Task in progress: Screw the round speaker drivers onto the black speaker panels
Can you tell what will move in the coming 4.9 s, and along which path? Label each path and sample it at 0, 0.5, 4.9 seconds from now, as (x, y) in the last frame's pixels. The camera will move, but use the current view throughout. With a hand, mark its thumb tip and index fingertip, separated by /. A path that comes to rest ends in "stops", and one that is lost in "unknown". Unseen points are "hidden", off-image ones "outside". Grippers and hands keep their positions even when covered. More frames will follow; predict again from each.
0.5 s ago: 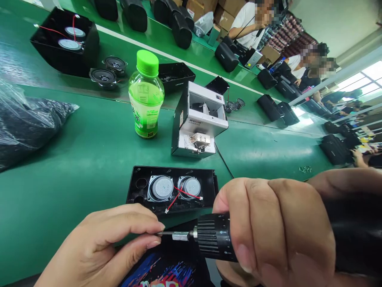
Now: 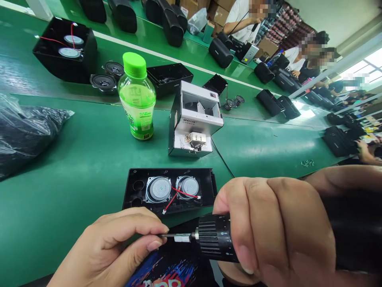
black speaker panel with two round drivers: (171, 190) (177, 191) (166, 197)
left hand: (154, 231)/(164, 237) (152, 191)/(167, 188) (139, 229)/(155, 216)

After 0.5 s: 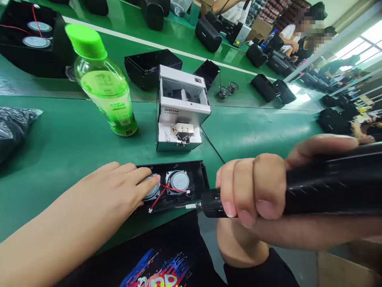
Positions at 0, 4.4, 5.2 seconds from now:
black electric screwdriver: (292, 190) hidden (338, 198)
black speaker panel with two round drivers: (164, 187) (153, 194) (161, 195)
left hand: (137, 190)/(155, 185) (123, 231)/(143, 215) (159, 201)/(153, 210)

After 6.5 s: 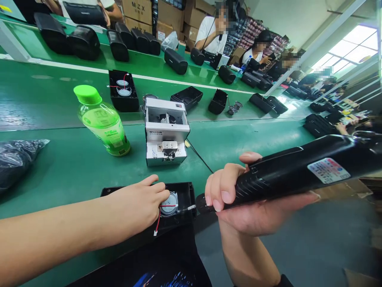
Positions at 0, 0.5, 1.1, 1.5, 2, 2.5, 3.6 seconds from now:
black electric screwdriver: (289, 174) (262, 167) (175, 210) (154, 199) (136, 198) (149, 190) (149, 207)
black speaker panel with two round drivers: (152, 207) (153, 205) (141, 212) (135, 215) stops
left hand: (152, 211)/(143, 217) (151, 213)/(143, 219) (93, 211)/(85, 178) (125, 235)/(111, 191) stops
right hand: (339, 196)/(248, 159) (305, 169)/(228, 152) (236, 190)/(149, 197) (184, 185)/(137, 189) (146, 188)/(132, 189) (176, 185)/(137, 191) (198, 208)/(123, 203)

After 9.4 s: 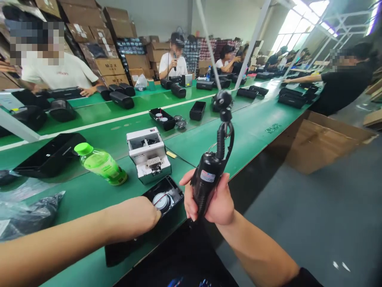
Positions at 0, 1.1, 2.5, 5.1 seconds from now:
black electric screwdriver: (206, 182) (147, 179) (173, 165) (155, 125)
black speaker panel with two round drivers: (146, 217) hidden (152, 224) hidden
right hand: (231, 169)/(179, 186) (160, 162)/(134, 181) (183, 151)/(164, 161) (179, 118)/(141, 129)

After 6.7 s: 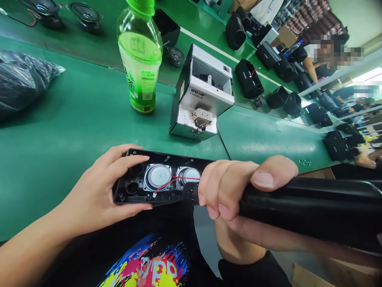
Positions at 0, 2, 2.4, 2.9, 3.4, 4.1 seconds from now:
black electric screwdriver: (292, 206) (281, 213) hidden (346, 17) (283, 94) (189, 209)
left hand: (147, 198)/(147, 159) (156, 210)/(153, 159) (143, 194)/(142, 162) (146, 195)/(142, 155) (154, 202)/(139, 144) (162, 206)/(140, 141)

